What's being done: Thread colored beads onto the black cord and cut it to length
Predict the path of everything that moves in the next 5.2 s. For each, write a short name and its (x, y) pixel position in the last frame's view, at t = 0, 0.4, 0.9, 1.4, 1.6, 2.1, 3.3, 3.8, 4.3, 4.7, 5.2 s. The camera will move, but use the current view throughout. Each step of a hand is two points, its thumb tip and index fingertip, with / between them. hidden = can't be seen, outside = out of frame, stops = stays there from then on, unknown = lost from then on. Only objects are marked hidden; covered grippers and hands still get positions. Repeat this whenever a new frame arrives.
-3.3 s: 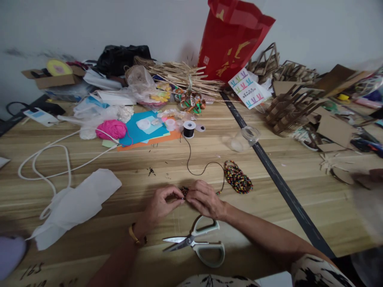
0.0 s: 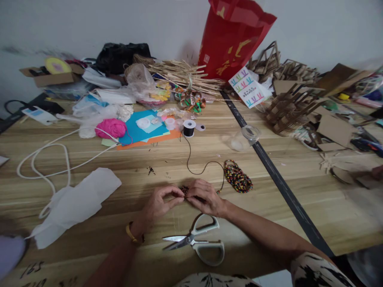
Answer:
left hand: (184, 198)/(184, 199) (184, 202)/(183, 201) (183, 198)/(183, 201) (181, 195)/(180, 200) (176, 190)/(175, 195) (177, 195)/(179, 199) (181, 198)/(182, 196) stops

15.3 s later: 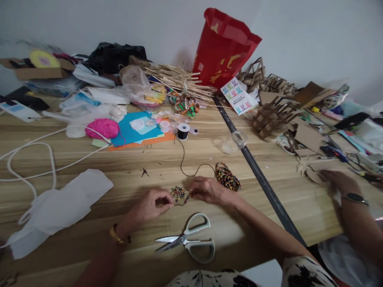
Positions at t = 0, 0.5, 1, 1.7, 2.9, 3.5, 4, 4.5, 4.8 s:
black cord strung with colored beads: (186, 199) (194, 196) (184, 210) (178, 208) (185, 195) (186, 192) (188, 186) (186, 189) (185, 189)
left hand: (170, 205)/(171, 208) (174, 210)/(174, 216) (175, 212)/(174, 217) (174, 206)/(174, 210) (168, 194)/(170, 197) stops
right hand: (193, 197)/(189, 193) (212, 181)/(210, 182) (189, 210)/(185, 207) (179, 210)/(178, 212) (186, 196)/(186, 200) (187, 192)/(187, 195) (189, 185)/(189, 188) (187, 188)/(187, 191) (186, 189)/(187, 192)

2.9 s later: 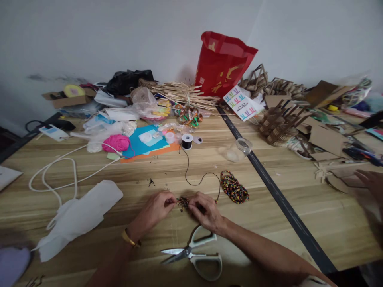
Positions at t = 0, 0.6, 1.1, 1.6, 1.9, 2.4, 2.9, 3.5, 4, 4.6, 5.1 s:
black cord strung with colored beads: (189, 205) (190, 202) (192, 196) (190, 198) (189, 199) (188, 201) (188, 203) (183, 208) stops
left hand: (173, 204)/(175, 207) (174, 203)/(175, 206) (175, 202)/(176, 206) (174, 203)/(176, 207) (174, 204)/(177, 208) (176, 205)/(178, 209) (176, 205)/(176, 206) (181, 209)/(180, 209) stops
right hand: (190, 206)/(190, 210) (191, 201)/(191, 205) (192, 195)/(194, 198) (190, 198)/(192, 201) (190, 199)/(191, 202) (188, 201)/(191, 204) (188, 204)/(190, 207) (188, 210)/(188, 212) stops

